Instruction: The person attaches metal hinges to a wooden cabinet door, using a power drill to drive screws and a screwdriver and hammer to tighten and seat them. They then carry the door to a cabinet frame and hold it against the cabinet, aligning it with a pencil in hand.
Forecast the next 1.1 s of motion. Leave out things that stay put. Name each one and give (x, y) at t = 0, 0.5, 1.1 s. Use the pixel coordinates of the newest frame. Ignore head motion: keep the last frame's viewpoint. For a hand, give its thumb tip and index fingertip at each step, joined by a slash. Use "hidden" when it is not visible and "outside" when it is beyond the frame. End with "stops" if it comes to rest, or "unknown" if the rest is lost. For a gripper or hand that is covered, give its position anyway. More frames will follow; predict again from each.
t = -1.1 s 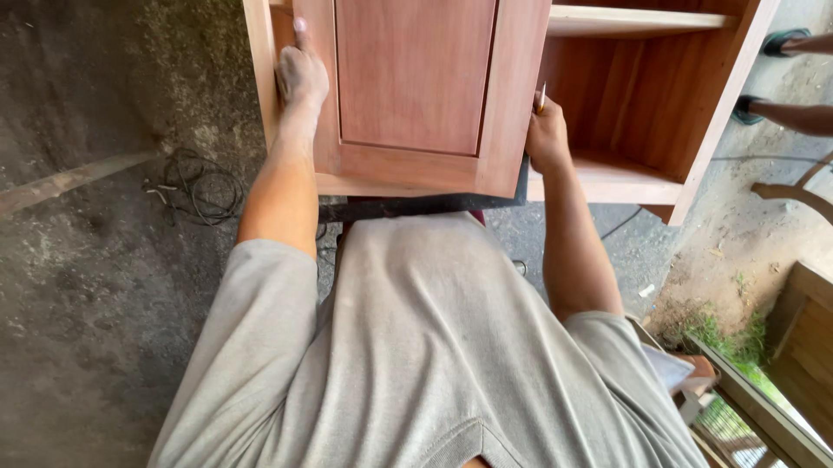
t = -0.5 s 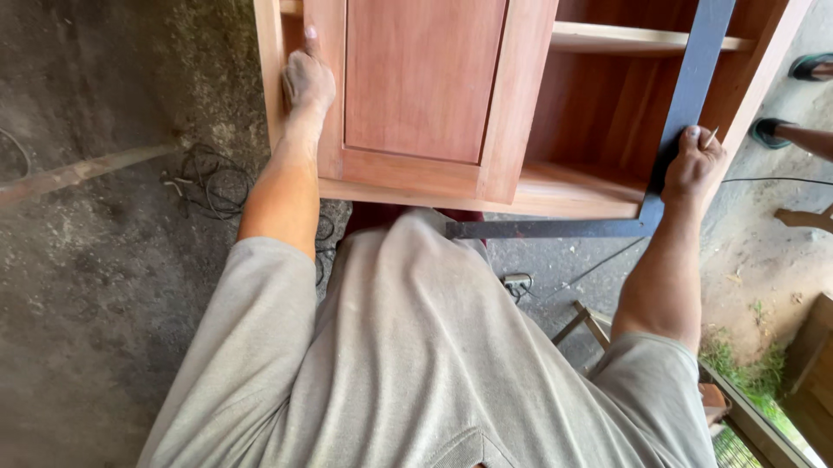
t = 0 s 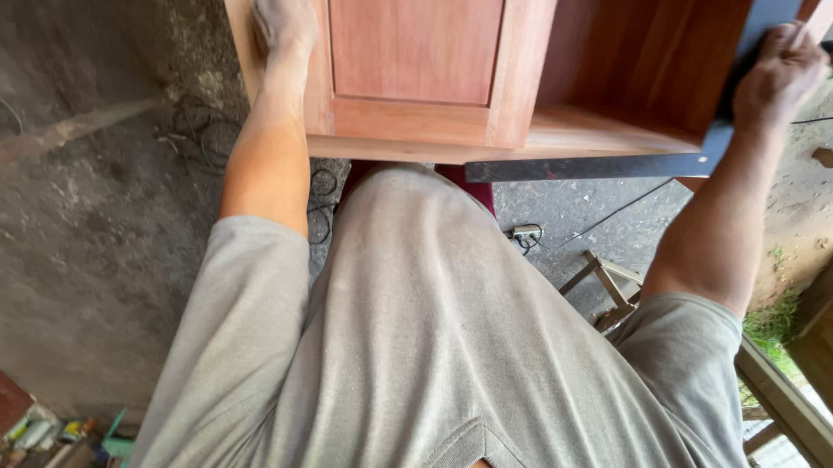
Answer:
wooden panel cabinet door: outside (420, 14) outside
blue metal framing square: (731, 85) (735, 15) (735, 15)
right hand: outside/(766, 8) outside outside

